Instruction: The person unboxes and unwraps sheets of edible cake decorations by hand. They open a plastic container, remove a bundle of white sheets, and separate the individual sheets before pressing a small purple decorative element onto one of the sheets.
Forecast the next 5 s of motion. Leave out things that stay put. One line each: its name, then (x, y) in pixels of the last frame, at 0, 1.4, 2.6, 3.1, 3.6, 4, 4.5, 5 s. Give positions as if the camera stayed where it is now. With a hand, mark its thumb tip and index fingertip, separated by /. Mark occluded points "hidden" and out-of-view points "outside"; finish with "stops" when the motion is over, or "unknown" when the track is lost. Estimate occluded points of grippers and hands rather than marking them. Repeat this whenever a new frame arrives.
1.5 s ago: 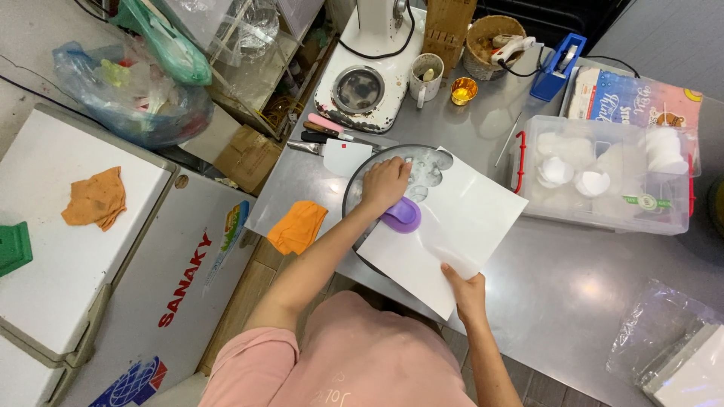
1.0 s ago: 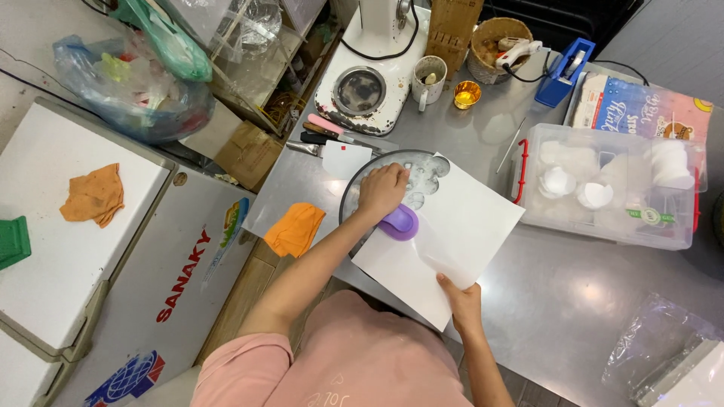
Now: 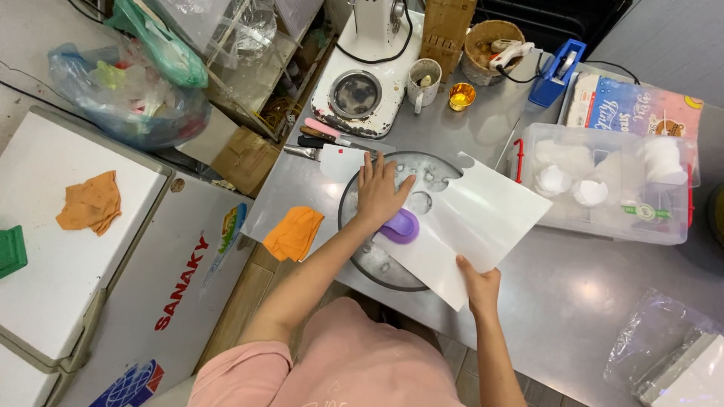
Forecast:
white paper sheet with punched holes: (469, 226) (467, 210) (483, 200) (494, 240) (478, 270) (482, 281) (466, 279) (455, 285)
purple circle paper punch: (397, 225) (394, 226) (397, 228) (397, 230) (411, 236) (414, 234) (413, 238) (414, 232)
left hand: (412, 178)/(392, 160) (395, 182)/(390, 167) (407, 187)/(389, 166) (391, 186)/(390, 178) (401, 196)/(400, 189) (398, 196)/(400, 189) (393, 203)/(396, 195) (395, 199)/(391, 184)
right hand: (460, 258)/(464, 254) (458, 256)/(460, 255) (471, 239)/(474, 235) (463, 268)/(466, 264) (454, 285)/(454, 282) (457, 293)/(457, 292) (458, 298)/(458, 297) (458, 286)/(460, 282)

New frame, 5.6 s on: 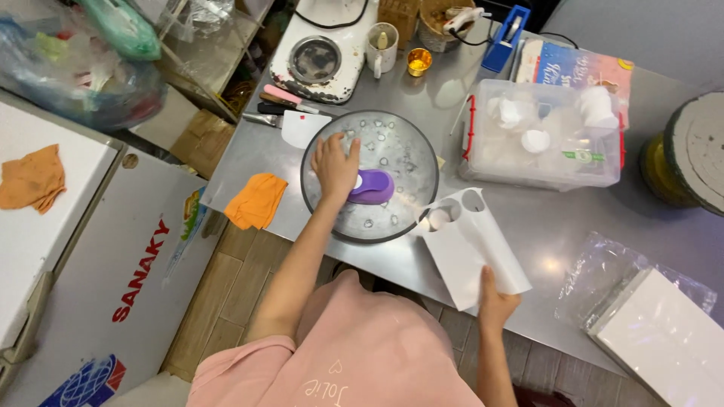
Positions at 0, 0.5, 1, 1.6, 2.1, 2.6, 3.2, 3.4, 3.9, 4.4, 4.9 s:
white paper sheet with punched holes: (472, 249) outside (688, 348) (652, 327) (642, 307) (618, 307) stops
purple circle paper punch: (369, 187) (367, 190) (369, 187) (377, 187) (355, 174) (344, 165) (333, 165) stops
stack of white paper circles: hidden hidden hidden hidden (365, 199) (365, 199) (365, 199) (359, 203) (383, 233) (400, 239) (400, 240)
left hand: (358, 142)/(343, 135) (360, 145)/(346, 139) (363, 143)/(351, 136) (382, 190)/(377, 167) (361, 162)/(346, 156) (351, 167)/(339, 146) (365, 216)/(357, 179) (364, 217)/(351, 177) (382, 248)/(369, 207) (366, 219)/(349, 189) (377, 235)/(363, 201)
right hand: (487, 269)/(493, 265) outside (624, 353)/(652, 373) (647, 354)/(674, 382) (647, 314)/(668, 316) (553, 241)/(556, 233) (405, 235)/(402, 227) (405, 235)/(402, 226) (396, 229)/(383, 230) (402, 233)/(388, 235) (405, 232)/(390, 233)

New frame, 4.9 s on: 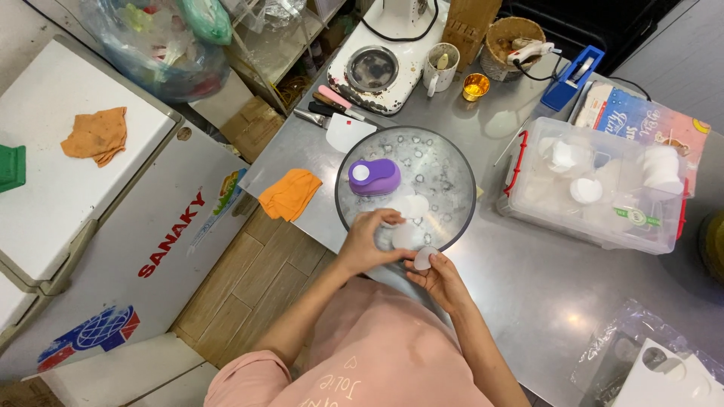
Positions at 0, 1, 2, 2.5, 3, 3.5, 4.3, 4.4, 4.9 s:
stack of white paper circles: (424, 259) (440, 272) (438, 271) (437, 272) (437, 275) (449, 261) (460, 281) (461, 281) (467, 283)
left hand: (405, 251)/(397, 215) (386, 229)/(377, 201) (400, 250)/(389, 211) (404, 239)/(389, 204) (418, 220)/(422, 178) (445, 275)/(469, 236) (456, 299)/(483, 267) (455, 297)/(479, 272) (450, 285)/(451, 268)
right hand: (433, 252)/(417, 250) (444, 269)/(431, 265) (440, 269)/(428, 264) (439, 270)/(429, 267) (440, 272)/(430, 270) (467, 259)/(444, 250) (483, 286)/(453, 269) (483, 286)/(453, 268) (494, 295)/(469, 271)

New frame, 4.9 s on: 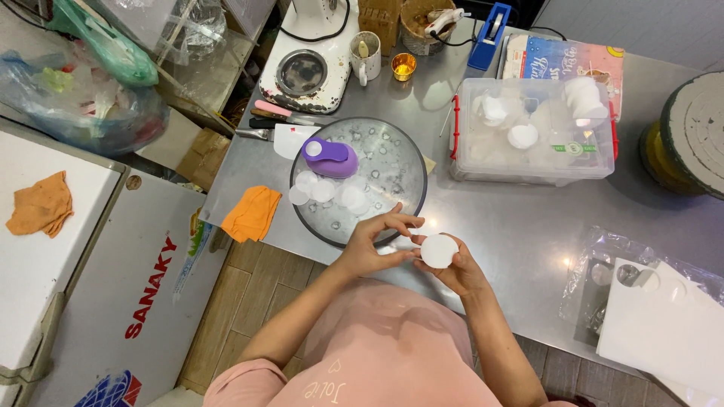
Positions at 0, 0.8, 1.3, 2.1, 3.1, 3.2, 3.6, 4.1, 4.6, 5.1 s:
stack of white paper circles: (438, 251) (437, 258) (434, 260) (435, 260) (434, 249) (434, 248) (433, 248) (433, 249) (412, 251) (404, 266)
left hand: (410, 255)/(406, 238) (428, 278)/(424, 262) (429, 280)/(423, 263) (434, 277)/(419, 268) (362, 234)/(349, 218) (359, 229)/(346, 213) (351, 199)/(342, 183) (360, 205)/(352, 185) (383, 243)/(379, 229) (405, 263)/(407, 253)
right hand: (458, 254)/(432, 238) (456, 254)/(425, 243) (449, 266)/(428, 247) (453, 249)/(427, 241) (447, 246)/(438, 244) (446, 246)/(437, 243) (444, 247)/(435, 244) (443, 247)/(435, 245) (421, 248)/(413, 248) (420, 258)/(392, 251)

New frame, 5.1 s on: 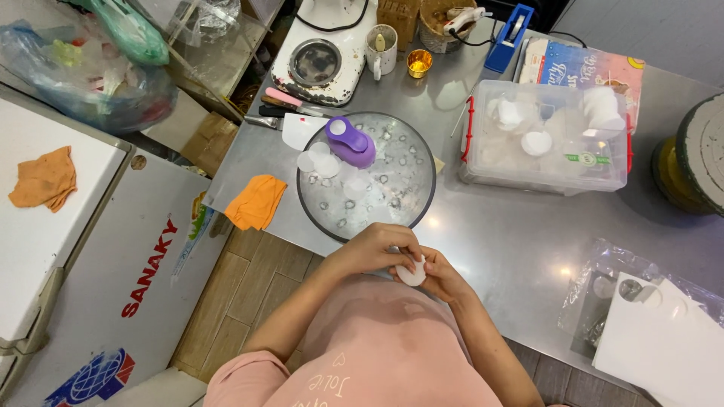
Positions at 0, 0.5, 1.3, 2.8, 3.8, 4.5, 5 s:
stack of white paper circles: (412, 270) (415, 266) (421, 265) (418, 246) (465, 246) (523, 228) (519, 223)
left hand: (414, 268)/(416, 258) (420, 248)/(419, 242) (420, 288)/(437, 245) (409, 259)/(411, 253) (463, 261)/(466, 244) (544, 147)/(554, 135) (561, 118)/(565, 112)
right hand: (428, 263)/(399, 253) (427, 267)/(414, 254) (436, 265)/(414, 251) (432, 244)/(412, 236) (474, 247)/(452, 230) (536, 230)/(515, 218) (532, 223)/(513, 215)

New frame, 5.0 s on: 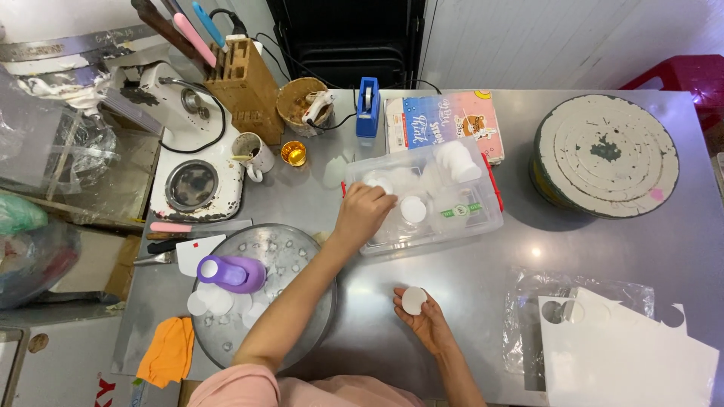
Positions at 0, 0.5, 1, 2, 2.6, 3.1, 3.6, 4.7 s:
stack of white paper circles: (414, 300) (418, 296) (437, 297) (387, 388) (367, 357) (378, 345) (377, 368) (374, 346)
stack of white paper circles: (413, 209) (416, 212) (400, 252) hidden hidden hidden hidden hidden
left hand: (396, 207)/(396, 202) (420, 233)/(421, 184) (402, 280)/(393, 241) outside/(372, 404) (367, 374)/(364, 359) (375, 358)/(369, 350) (375, 387)/(368, 380) (372, 332)/(375, 326)
right hand: (423, 299)/(409, 290) (427, 297)/(412, 286) (448, 303)/(433, 284) (402, 384)/(387, 358) (423, 379)/(407, 379) (428, 387)/(416, 385) (388, 370)/(387, 369) (413, 394)/(415, 379)

